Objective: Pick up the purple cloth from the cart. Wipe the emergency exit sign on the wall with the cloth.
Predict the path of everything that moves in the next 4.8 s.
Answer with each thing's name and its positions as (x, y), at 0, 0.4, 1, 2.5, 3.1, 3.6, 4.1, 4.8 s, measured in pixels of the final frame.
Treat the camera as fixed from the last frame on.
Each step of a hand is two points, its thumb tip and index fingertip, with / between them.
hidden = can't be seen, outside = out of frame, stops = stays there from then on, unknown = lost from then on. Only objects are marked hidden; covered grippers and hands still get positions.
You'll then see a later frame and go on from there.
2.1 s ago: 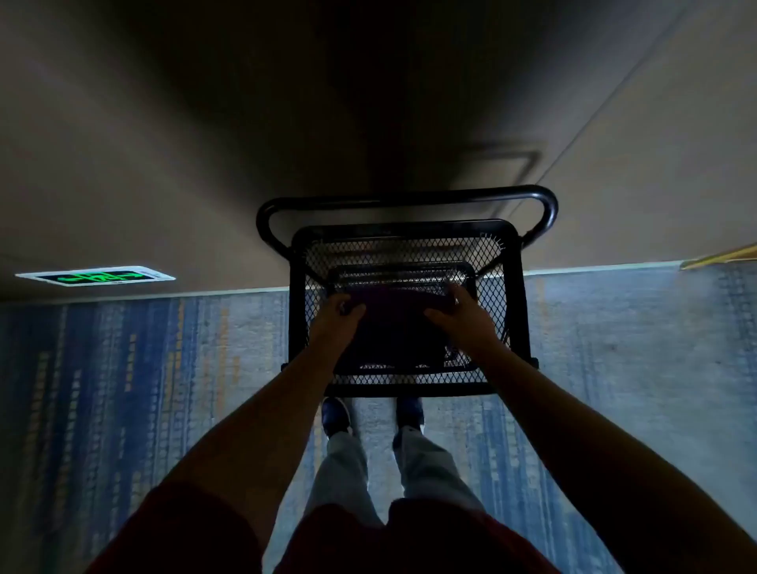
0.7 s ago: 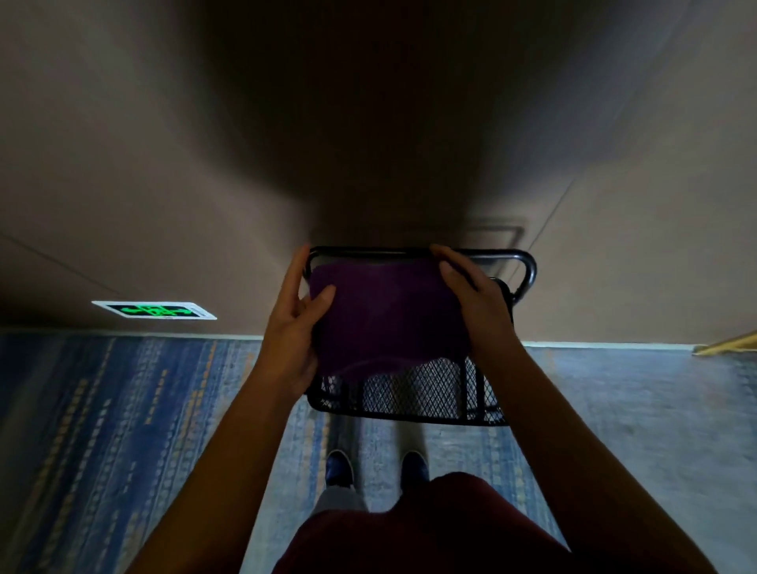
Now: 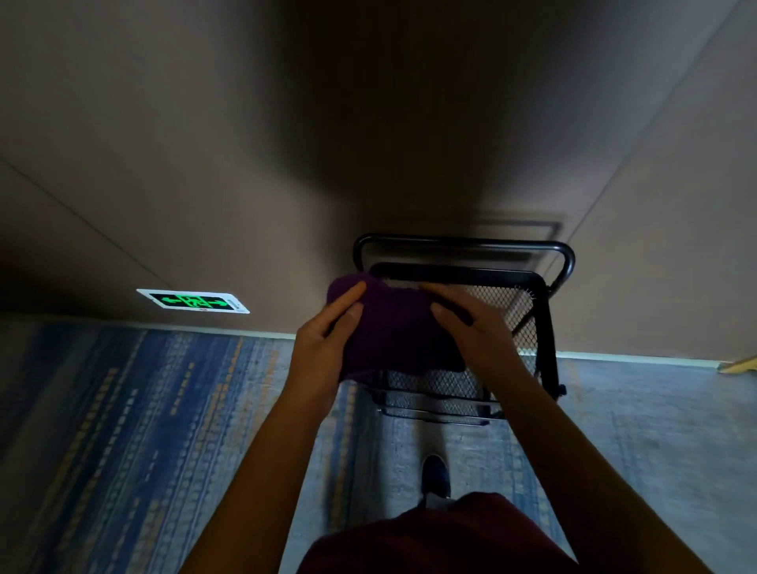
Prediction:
purple cloth: (396, 329) (208, 398) (21, 373) outside (11, 272) outside outside (139, 340)
left hand: (361, 306)/(361, 285) (161, 390)/(155, 361) outside outside/(24, 228) (18, 260)/(42, 235) outside/(19, 244) (10, 294)/(40, 286) (134, 302)/(151, 297)
right hand: (433, 304)/(426, 276) (257, 349)/(241, 346) (107, 337)/(140, 309) outside/(0, 224) outside/(36, 265) outside/(20, 311) outside/(7, 343) (142, 339)/(153, 341)

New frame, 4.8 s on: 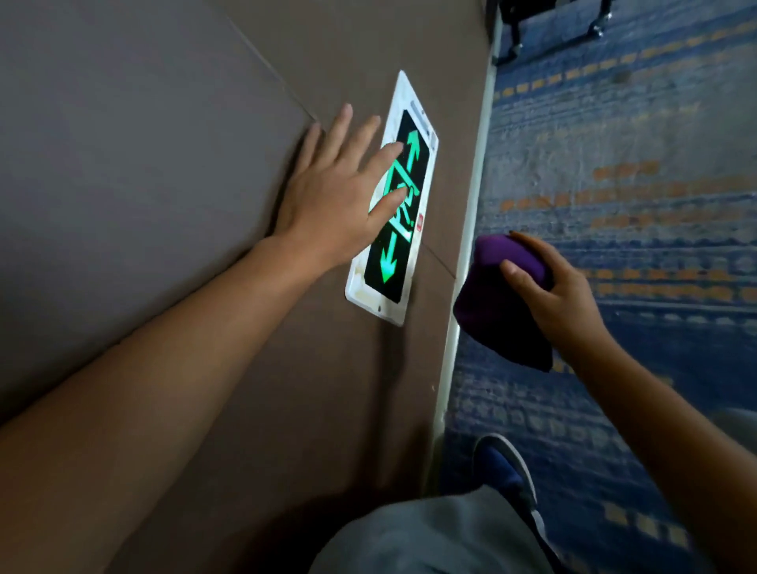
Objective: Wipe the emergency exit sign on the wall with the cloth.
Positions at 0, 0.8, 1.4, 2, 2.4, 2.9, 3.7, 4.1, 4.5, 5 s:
purple cloth: (504, 298) (424, 222) (425, 205) (400, 196) (399, 185) (388, 217) (393, 207) (382, 260) (392, 202) (388, 250)
left hand: (397, 187)/(389, 141) (362, 143)/(358, 100) (367, 155)/(369, 114) (365, 159)/(363, 103) (362, 159)/(369, 108) (361, 159)/(369, 111) (363, 158)/(371, 112) stops
right hand: (503, 265)/(510, 234) (426, 195)/(438, 164) (431, 160)/(435, 146) (396, 165)/(407, 149) (391, 166)/(401, 148) (377, 213)/(390, 185) (380, 190)/(396, 162) (369, 282)/(375, 245) (386, 206)/(388, 173) (376, 246)/(382, 215)

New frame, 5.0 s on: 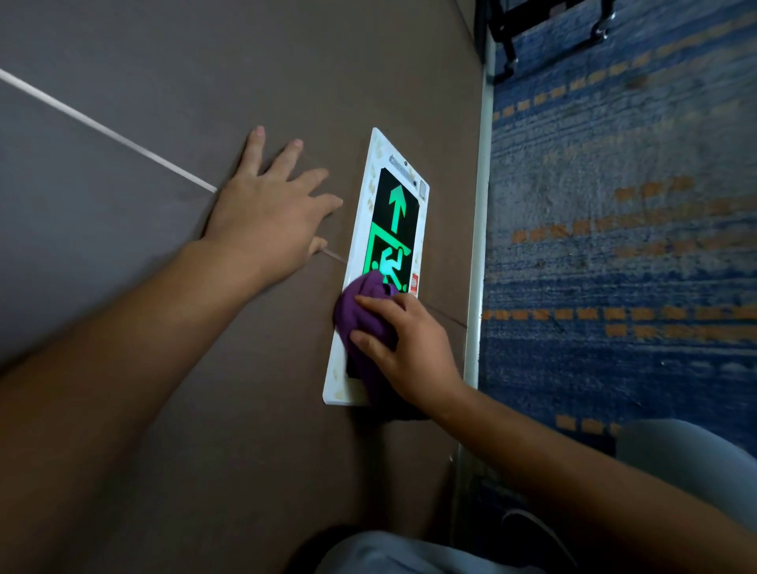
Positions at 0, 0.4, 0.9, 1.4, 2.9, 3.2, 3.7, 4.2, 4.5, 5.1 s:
purple cloth: (371, 336) (379, 300) (381, 272) (379, 297) (388, 257) (389, 218) (414, 195) (410, 195) (405, 185) (418, 206)
left hand: (330, 238)/(341, 190) (330, 240)/(342, 193) (332, 227)/(342, 189) (339, 235)/(318, 160) (341, 230)/(331, 173) (339, 234)/(333, 175) (345, 224)/(339, 168) (346, 211)/(336, 149) (357, 203)/(344, 144) (353, 203)/(350, 152)
right hand: (356, 334)/(361, 296) (359, 281)/(376, 235) (363, 248)/(371, 223) (360, 288)/(366, 257) (362, 250)/(363, 209) (366, 199)/(363, 166) (395, 150)/(399, 141) (397, 157)/(397, 147) (387, 146)/(389, 135) (402, 165)/(405, 153)

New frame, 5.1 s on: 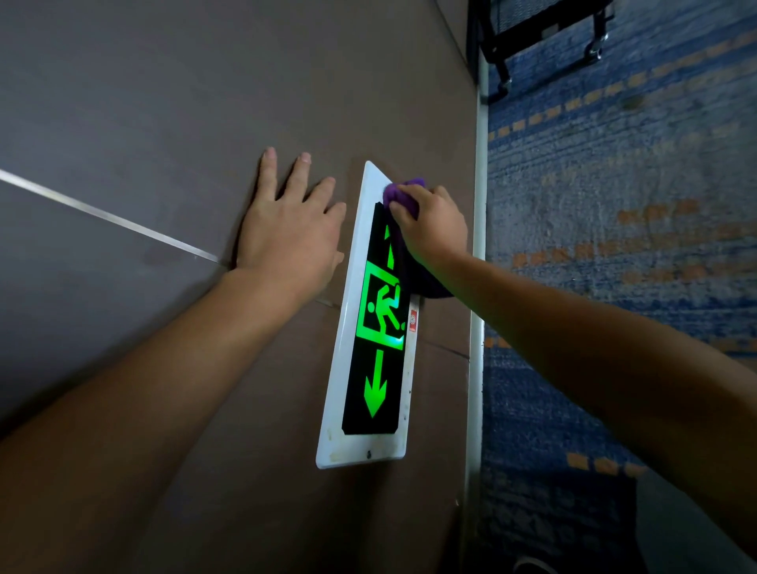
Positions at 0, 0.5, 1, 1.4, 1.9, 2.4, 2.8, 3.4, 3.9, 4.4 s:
purple cloth: (415, 239) (417, 240) (391, 218) (441, 282) (433, 249) (433, 257) (437, 342) (438, 281) (437, 340) (441, 261)
left hand: (346, 244)/(341, 190) (357, 253)/(342, 191) (357, 250)/(345, 202) (356, 248)/(344, 206) (354, 247)/(345, 207) (357, 244)/(349, 218) (358, 246)/(350, 219) (357, 266)/(333, 182) (353, 271)/(337, 194) (352, 280)/(343, 207)
right hand: (397, 198)/(400, 184) (405, 196)/(408, 185) (373, 183)/(374, 163) (429, 237)/(429, 231) (419, 207)/(418, 195) (417, 213)/(418, 201) (418, 312)/(420, 292) (423, 244)/(422, 230) (416, 311)/(418, 287) (423, 234)/(426, 216)

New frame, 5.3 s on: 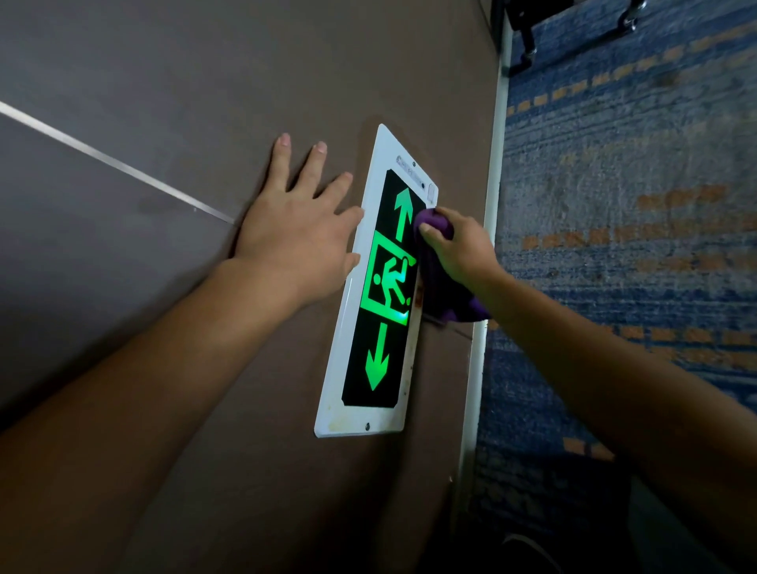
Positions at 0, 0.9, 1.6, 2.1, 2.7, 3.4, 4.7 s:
purple cloth: (446, 267) (445, 306) (440, 327) (417, 430) (409, 465) (349, 429) (376, 300)
left hand: (367, 252)/(361, 202) (361, 257)/(363, 202) (358, 282)/(363, 229) (348, 304)/(360, 254) (330, 315)/(352, 270) (326, 300)/(331, 243) (310, 295)/(318, 249)
right hand: (424, 226)/(431, 212) (421, 275)/(431, 244) (419, 293)/(430, 265) (401, 405)/(414, 372) (399, 437)/(413, 402) (328, 429)/(343, 375) (368, 246)/(372, 226)

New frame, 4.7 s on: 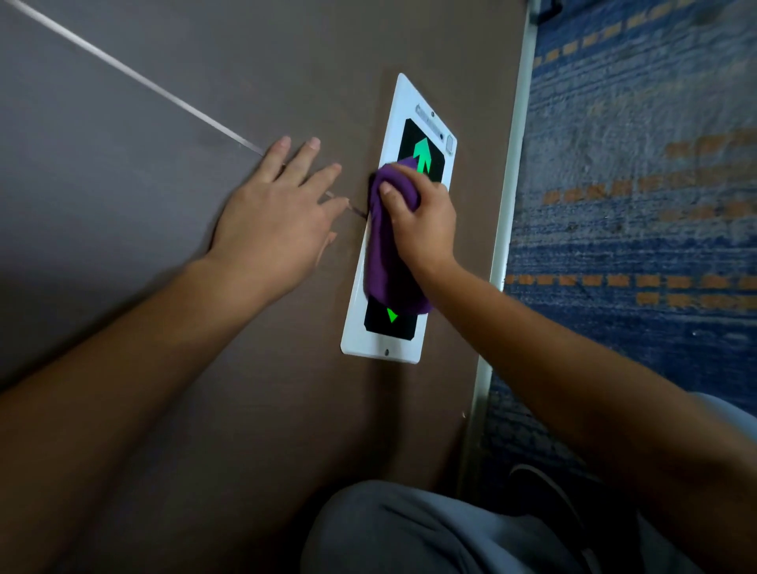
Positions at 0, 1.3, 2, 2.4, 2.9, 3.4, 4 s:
purple cloth: (395, 239) (409, 340) (445, 171) (446, 259) (409, 229) (464, 207) (560, 246)
left hand: (336, 227)/(343, 188) (356, 201)/(367, 158) (367, 193)/(368, 159) (365, 195)/(365, 165) (363, 187)/(365, 165) (360, 191)/(361, 171) (456, 196)/(437, 207)
right hand: (388, 188)/(392, 170) (394, 308)/(404, 281) (438, 114)/(441, 104) (441, 209)/(448, 201) (395, 183)/(399, 163) (448, 157)/(449, 157) (536, 174)/(534, 154)

